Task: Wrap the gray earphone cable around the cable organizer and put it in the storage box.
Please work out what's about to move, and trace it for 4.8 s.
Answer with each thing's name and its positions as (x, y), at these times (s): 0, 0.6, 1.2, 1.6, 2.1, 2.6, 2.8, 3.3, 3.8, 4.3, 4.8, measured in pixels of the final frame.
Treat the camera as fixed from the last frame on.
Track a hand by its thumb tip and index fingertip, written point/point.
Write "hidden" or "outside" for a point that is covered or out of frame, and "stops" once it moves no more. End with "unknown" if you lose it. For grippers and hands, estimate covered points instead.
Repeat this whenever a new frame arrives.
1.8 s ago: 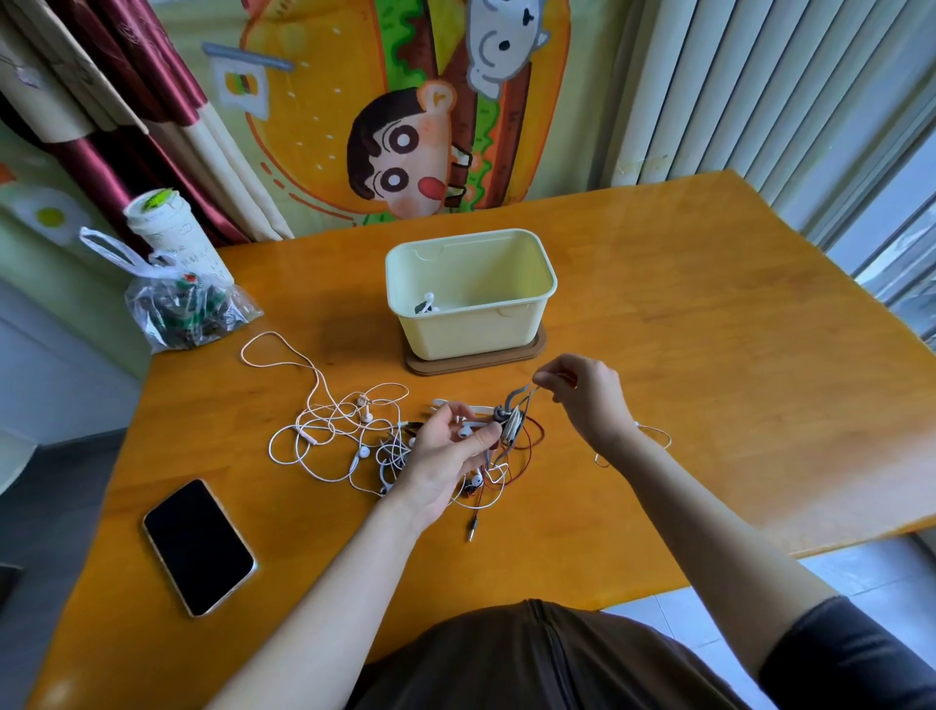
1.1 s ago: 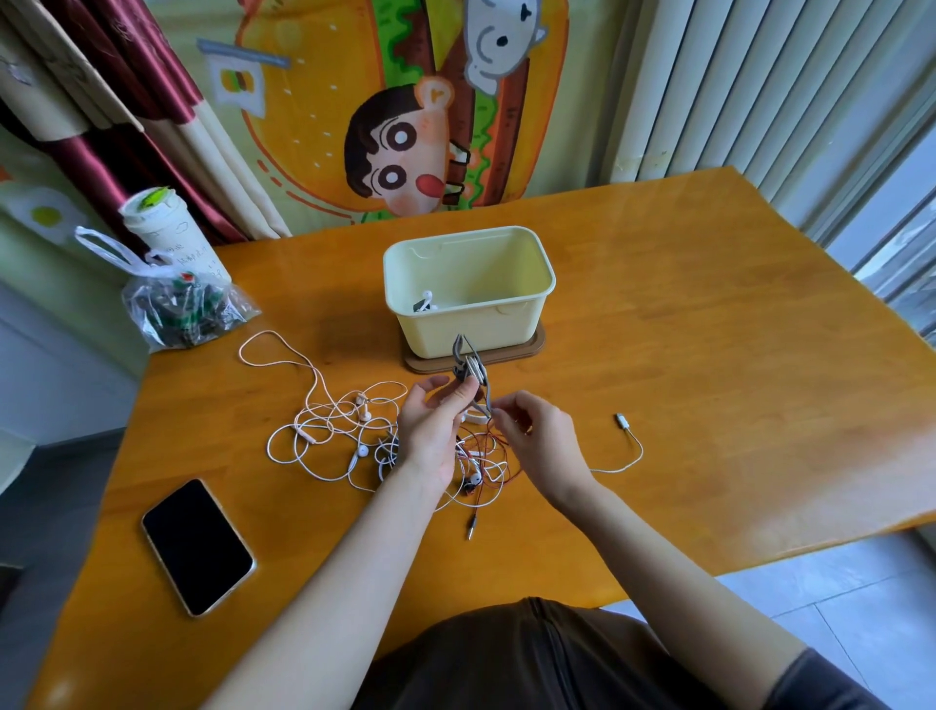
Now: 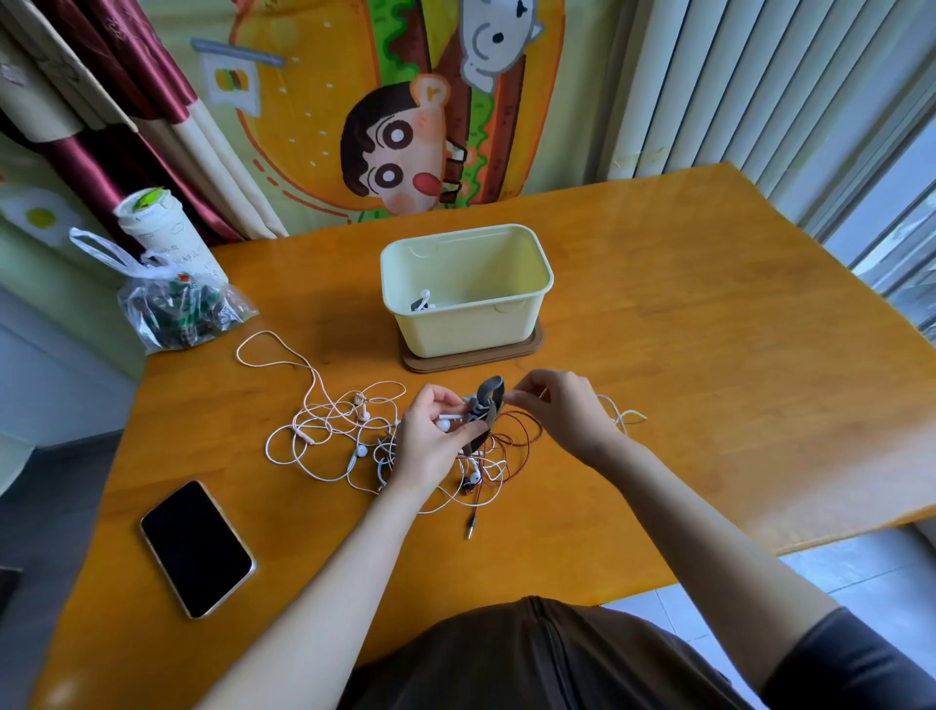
gray cable organizer with earphones: (484, 408) (496, 410) (498, 412) (494, 411) (490, 415) (477, 379) (476, 372) (465, 362) (473, 377) (467, 374) (474, 395)
left hand: (487, 422)/(461, 403) (489, 414)/(465, 403) (491, 417)/(472, 400) (489, 422)/(464, 404) (478, 424)/(456, 407) (475, 393)/(454, 389) (473, 383)/(456, 385) (462, 374)/(443, 388) (466, 384)/(434, 391) (461, 385)/(430, 389) (468, 405)/(436, 395)
right hand: (503, 391)/(513, 400) (505, 368)/(514, 379) (513, 373)/(519, 381) (508, 376)/(514, 384) (506, 386)/(512, 394) (503, 384)/(499, 403) (490, 393)/(484, 415) (484, 413)/(470, 420) (480, 420)/(475, 432) (480, 418)/(471, 423) (496, 387)/(497, 400)

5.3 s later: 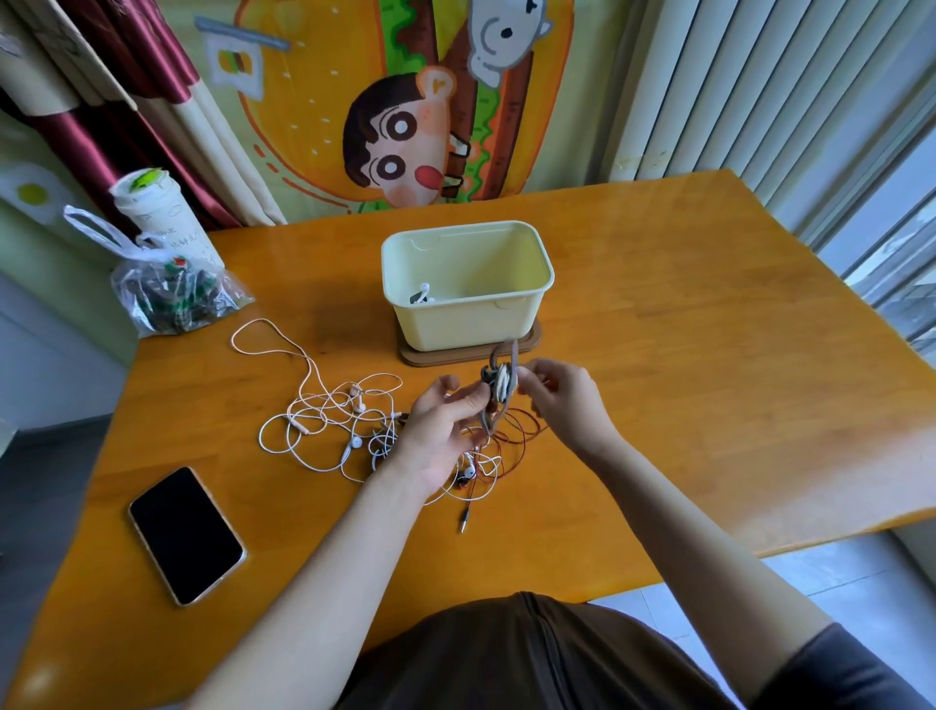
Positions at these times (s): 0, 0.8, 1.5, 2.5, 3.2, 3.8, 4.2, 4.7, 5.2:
gray cable organizer with earphones: (500, 382) (468, 383) (493, 377) (454, 382) (456, 376) (446, 365) (461, 370) (460, 364) (474, 378)
left hand: (492, 393)/(462, 389) (458, 393)/(427, 389) (485, 390)/(461, 393) (449, 383)/(420, 391) (452, 377)/(422, 388) (438, 371)/(457, 377) (451, 378)/(441, 389) (445, 374)/(462, 379) (468, 402)/(438, 400)
right hand: (513, 370)/(514, 391) (481, 397)/(472, 406) (512, 378)/(509, 406) (476, 434)/(466, 436) (470, 424)/(458, 426) (475, 420)/(459, 422) (471, 430)/(460, 435) (476, 429)/(461, 433) (481, 385)/(463, 391)

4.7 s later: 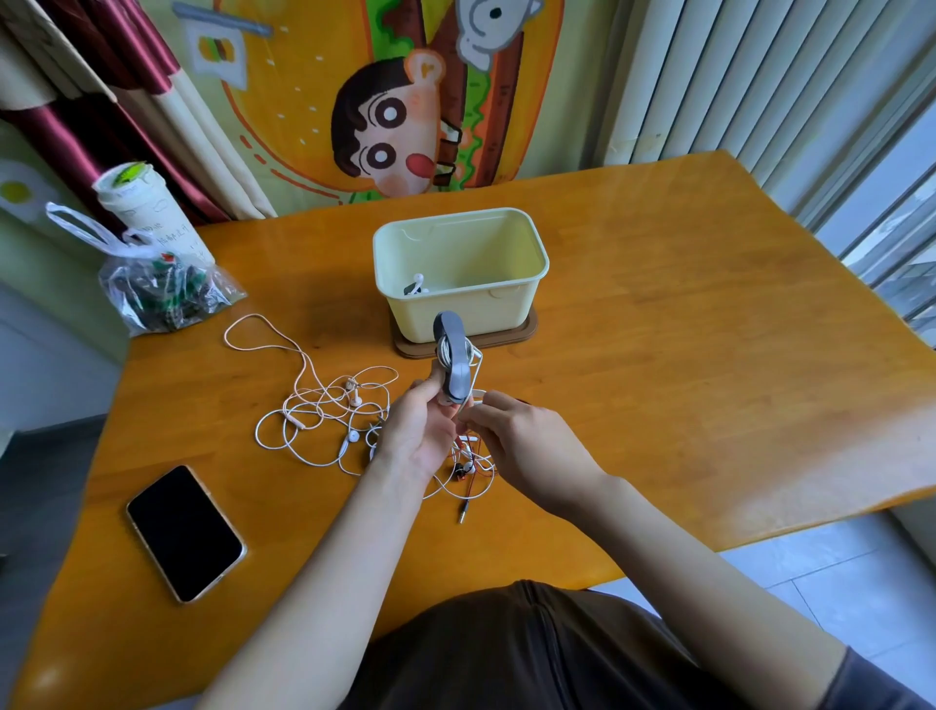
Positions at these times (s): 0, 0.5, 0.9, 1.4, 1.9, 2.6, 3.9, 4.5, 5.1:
gray cable organizer with earphones: (455, 356) (469, 370) (443, 355) (455, 352) (454, 340) (467, 332) (485, 394) (476, 377) (464, 364)
left hand: (440, 366)/(458, 371) (464, 394)/(433, 392) (437, 361)/(433, 359) (452, 360)/(460, 343) (450, 349)/(460, 328) (460, 338)/(469, 320) (476, 397)/(484, 375) (471, 384)/(488, 369) (458, 371)/(471, 354)
right hand: (472, 421)/(457, 425) (476, 377)/(458, 383) (485, 420)/(464, 416) (497, 400)/(490, 407) (494, 375)/(489, 363) (505, 368)/(488, 364) (503, 366)/(508, 367) (498, 389)/(491, 401) (496, 390)/(488, 381)

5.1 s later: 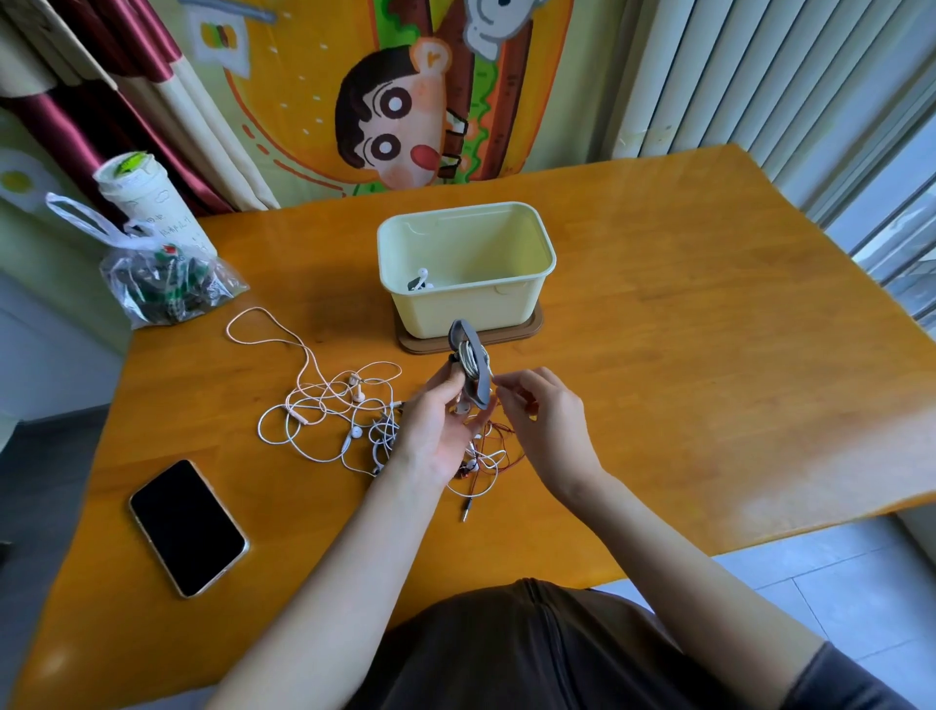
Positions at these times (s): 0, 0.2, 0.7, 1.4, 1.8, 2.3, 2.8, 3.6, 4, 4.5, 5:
gray cable organizer with earphones: (469, 363) (476, 363) (492, 370) (507, 406) (497, 412) (536, 436) (495, 413) (499, 402) (497, 397) (493, 404) (490, 395)
left hand: (464, 370)/(477, 352) (468, 368)/(481, 353) (483, 370)/(485, 350) (497, 411)/(505, 385) (488, 418)/(494, 394) (538, 458)/(538, 421) (517, 419)/(499, 395) (495, 390)/(493, 390) (493, 389)/(490, 385) (488, 393)/(484, 390) (485, 388)/(482, 383)
right hand: (502, 390)/(493, 380) (514, 382)/(507, 376) (509, 389)/(502, 379) (552, 333)/(550, 336) (551, 352)/(550, 351) (531, 360)/(536, 360) (501, 391)/(502, 394) (504, 398)/(498, 389) (500, 394)/(504, 391) (501, 393)/(504, 395) (497, 385)/(502, 388)

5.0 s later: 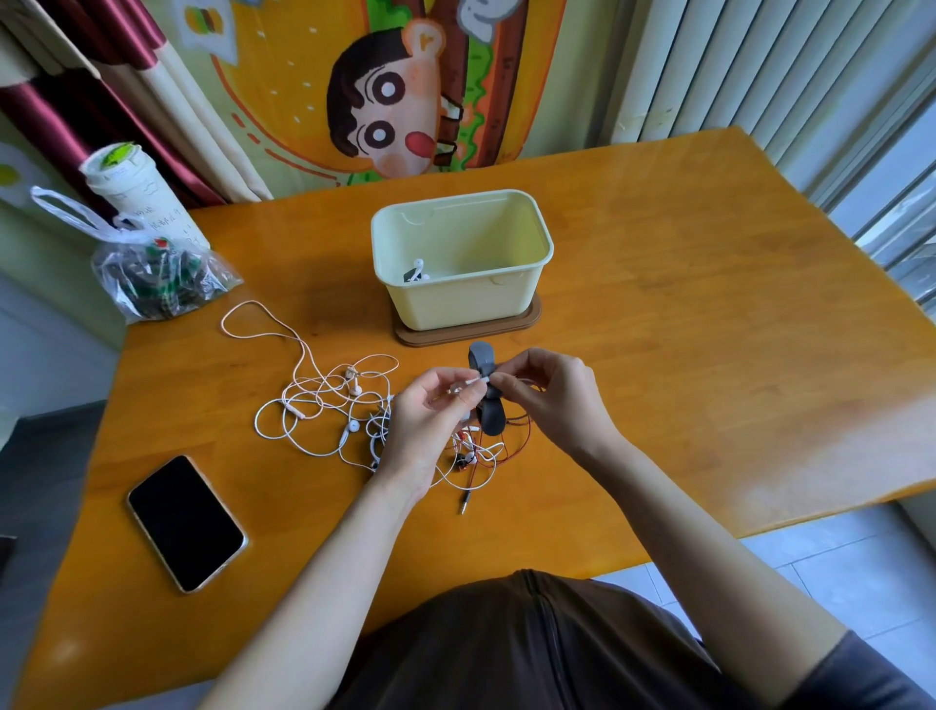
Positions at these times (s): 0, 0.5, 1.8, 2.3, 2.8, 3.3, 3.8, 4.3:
left hand: (480, 381)/(477, 376) (477, 383)/(472, 385) (465, 382)/(458, 387) (465, 389)/(453, 374) (463, 390)/(456, 364) (462, 387)/(465, 360) (461, 386)/(470, 358) (472, 386)/(481, 356)

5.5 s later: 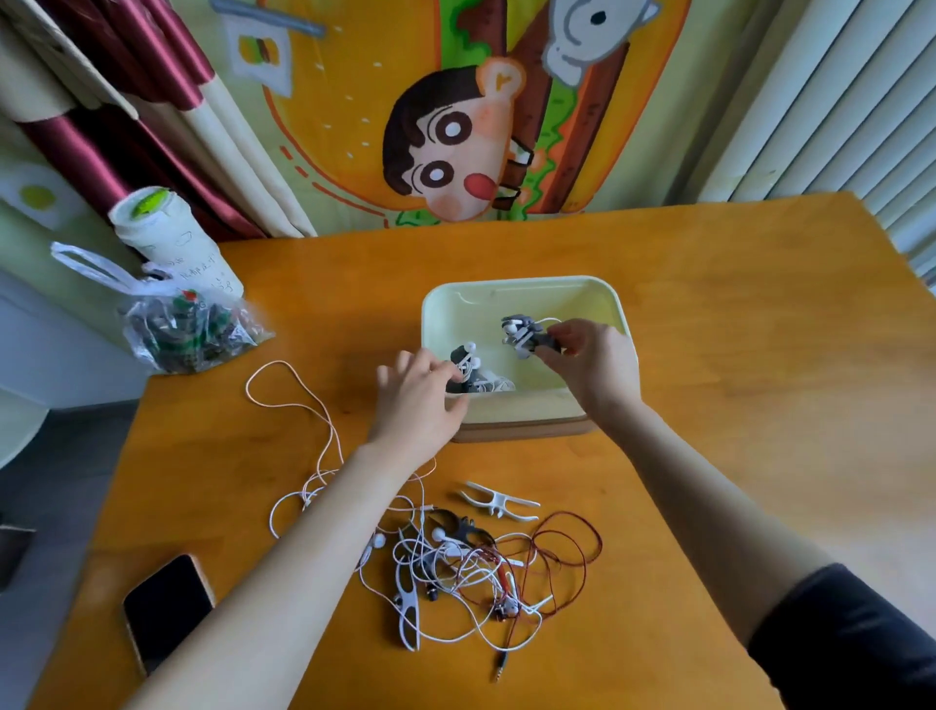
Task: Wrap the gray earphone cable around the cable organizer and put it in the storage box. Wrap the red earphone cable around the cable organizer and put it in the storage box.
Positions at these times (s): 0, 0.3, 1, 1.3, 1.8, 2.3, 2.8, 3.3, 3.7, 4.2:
gray cable organizer with earphones: (525, 335) (521, 345) (512, 367) stops
white cable organizer: (499, 504) (499, 504) (499, 504) (484, 502) (475, 481) (443, 515) (423, 559) (436, 561) hidden hidden
red earphone cable: (550, 567) (550, 567) (550, 567) (550, 567) (550, 567) (550, 567) (535, 556) (581, 483) (589, 539) (613, 518)
left hand: (469, 384)/(461, 366) (467, 392)/(463, 388) (440, 431)/(450, 418) (471, 563)/(464, 525) (494, 499)/(491, 500) (442, 524)/(433, 521) (544, 526)/(546, 497) (542, 527)/(547, 553) (533, 512)/(543, 540) (523, 506)/(530, 535)
right hand: (539, 345)/(547, 332) (525, 353)/(539, 345) (481, 411)/(485, 402) (495, 527)/(496, 478) (482, 512)/(483, 491) (567, 535)/(568, 487) (537, 502)/(536, 522) (618, 411)/(608, 426) (646, 469)/(643, 423) (685, 433)/(654, 463)

